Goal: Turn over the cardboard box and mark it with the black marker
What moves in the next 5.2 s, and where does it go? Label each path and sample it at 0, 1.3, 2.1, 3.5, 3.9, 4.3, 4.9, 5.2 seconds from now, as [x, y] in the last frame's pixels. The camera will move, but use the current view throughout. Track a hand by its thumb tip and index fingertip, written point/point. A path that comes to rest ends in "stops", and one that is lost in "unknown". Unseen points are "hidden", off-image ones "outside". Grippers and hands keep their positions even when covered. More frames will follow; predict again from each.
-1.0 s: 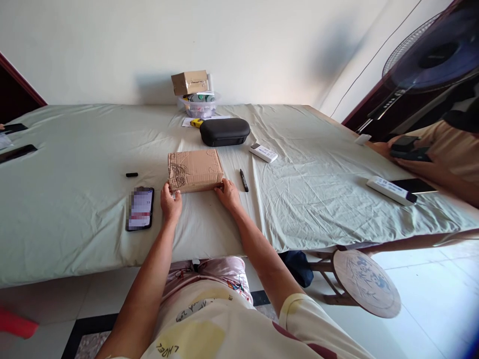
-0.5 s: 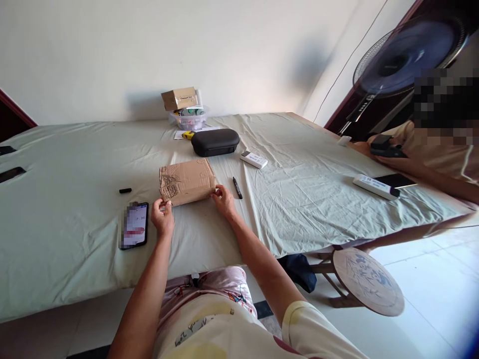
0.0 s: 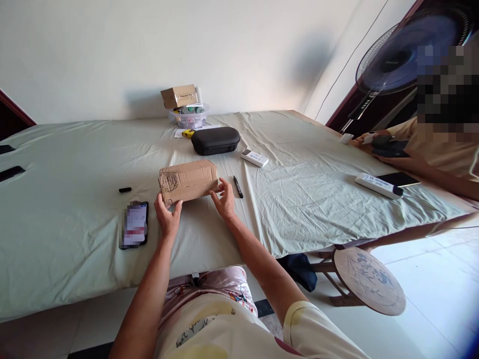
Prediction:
left hand: [181, 200]/[159, 192] [184, 200]/[153, 192] [192, 199]/[156, 194] [185, 199]/[151, 193] [181, 199]/[151, 192] [168, 200]/[154, 194] stops
right hand: [209, 190]/[216, 178] [203, 194]/[210, 179] [197, 197]/[208, 179] [208, 191]/[210, 179] [212, 190]/[212, 181] [217, 187]/[216, 183] [218, 186]/[218, 188] [222, 184]/[220, 186]

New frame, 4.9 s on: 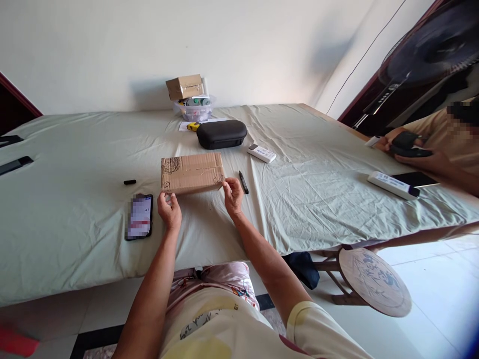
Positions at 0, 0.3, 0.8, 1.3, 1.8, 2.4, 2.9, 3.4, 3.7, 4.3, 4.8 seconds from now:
left hand: [171, 193]/[168, 191] [172, 193]/[169, 191] [171, 197]/[170, 194] [171, 197]/[169, 194] [170, 196]/[167, 191] [175, 195]/[165, 188] [190, 193]/[167, 184] [195, 192]/[171, 184] [184, 192]/[170, 185] [188, 193]/[180, 183] [202, 198]/[196, 186]
right hand: [224, 181]/[223, 183] [228, 179]/[226, 181] [222, 190]/[220, 189] [222, 191]/[220, 189] [222, 190]/[219, 188] [221, 190]/[220, 188] [207, 189]/[222, 172] [205, 189]/[219, 171] [209, 188]/[217, 173] [211, 189]/[209, 184] [207, 192]/[201, 187]

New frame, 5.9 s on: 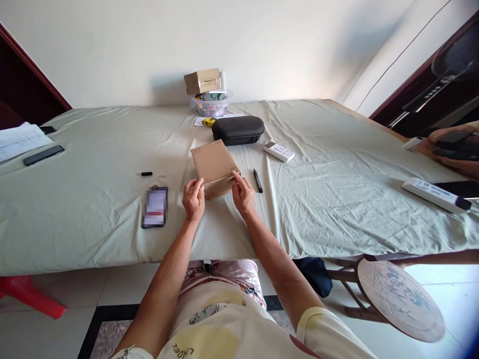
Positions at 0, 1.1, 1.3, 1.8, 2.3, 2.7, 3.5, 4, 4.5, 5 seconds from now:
left hand: [200, 186]/[202, 179] [197, 188]/[196, 183] [200, 192]/[197, 186] [194, 188]/[196, 184] [188, 185]/[189, 192] [186, 183]/[185, 189] [200, 188]/[194, 183] [209, 192]/[193, 183] [198, 187]/[189, 181] [189, 188]/[189, 178]
right hand: [234, 182]/[230, 172] [230, 188]/[230, 183] [229, 190]/[230, 185] [231, 180]/[231, 188] [229, 181]/[230, 193] [226, 184]/[226, 186] [219, 186]/[228, 178] [215, 189]/[228, 179] [224, 186]/[225, 180] [221, 190]/[220, 185]

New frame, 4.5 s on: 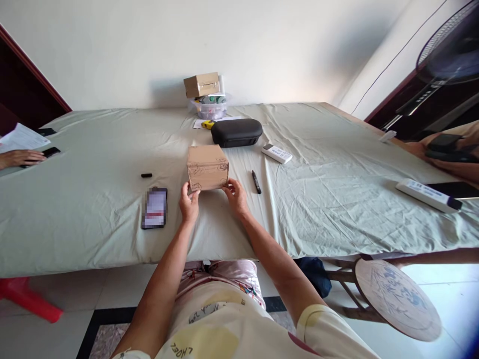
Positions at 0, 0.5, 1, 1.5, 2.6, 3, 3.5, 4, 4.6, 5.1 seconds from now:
brown cardboard box with marked corners: [207, 168] [206, 166] [209, 165] [215, 162] [214, 164] [213, 164] [208, 166] [210, 167] [217, 168] [223, 172]
left hand: [198, 188]/[189, 182] [189, 189]/[188, 179] [203, 186]/[205, 175] [211, 184]/[210, 175] [212, 191]/[204, 175] [210, 195]/[204, 180] [215, 191]/[186, 178] [213, 191]/[184, 180] [217, 195]/[192, 180] unknown
right hand: [223, 187]/[224, 181] [221, 191]/[219, 186] [220, 187]/[222, 195] [206, 195]/[207, 178] [224, 186]/[232, 169] [221, 191]/[228, 183] [215, 196]/[218, 198] [212, 200]/[211, 202] [207, 202]/[207, 185] [238, 179]/[245, 163]

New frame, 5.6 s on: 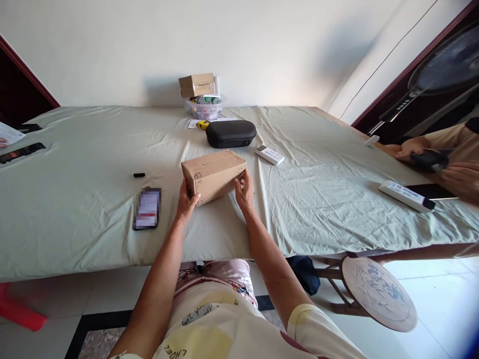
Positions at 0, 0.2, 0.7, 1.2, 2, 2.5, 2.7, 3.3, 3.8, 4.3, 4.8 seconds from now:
brown cardboard box with marked corners: [214, 177] [211, 174] [204, 170] [204, 171] [201, 171] [203, 169] stops
left hand: [200, 192]/[188, 174] [193, 188]/[188, 173] [185, 189]/[182, 180] [196, 194]/[177, 181] [202, 191]/[173, 178] [191, 192]/[176, 178] [188, 192]/[178, 180] [185, 192]/[182, 183] [182, 191]/[183, 188] [205, 193]/[190, 186] [199, 190]/[185, 187]
right hand: [236, 179]/[245, 165] [233, 182]/[240, 167] [228, 189]/[228, 178] [218, 191]/[229, 177] [217, 187]/[230, 173] [231, 185]/[229, 175] [233, 185]/[230, 176] [234, 186]/[232, 177] [234, 186]/[232, 179] [216, 187]/[238, 171] [218, 186]/[237, 171]

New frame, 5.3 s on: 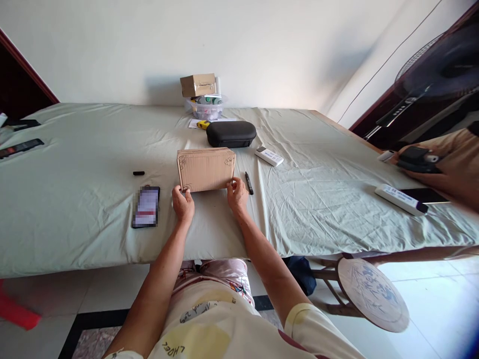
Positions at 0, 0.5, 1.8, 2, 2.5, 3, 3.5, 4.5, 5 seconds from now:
black marker: [249, 182] [249, 182] [245, 179] [251, 178] [210, 196] [200, 198] [224, 186] [241, 182] [241, 184]
left hand: [186, 191]/[182, 187] [184, 189]/[183, 187] [190, 182]/[185, 169] [196, 185]/[185, 170] [197, 184]/[186, 169] [196, 184]/[185, 169] [196, 185]/[182, 169] [148, 203]/[133, 206] [155, 208]/[134, 206]
right hand: [229, 184]/[230, 180] [228, 185]/[231, 178] [245, 188]/[242, 184] [240, 181]/[250, 176] [207, 200]/[203, 194] [194, 198]/[190, 194] [219, 187]/[215, 180] [237, 183]/[240, 176] [248, 177]/[249, 170]

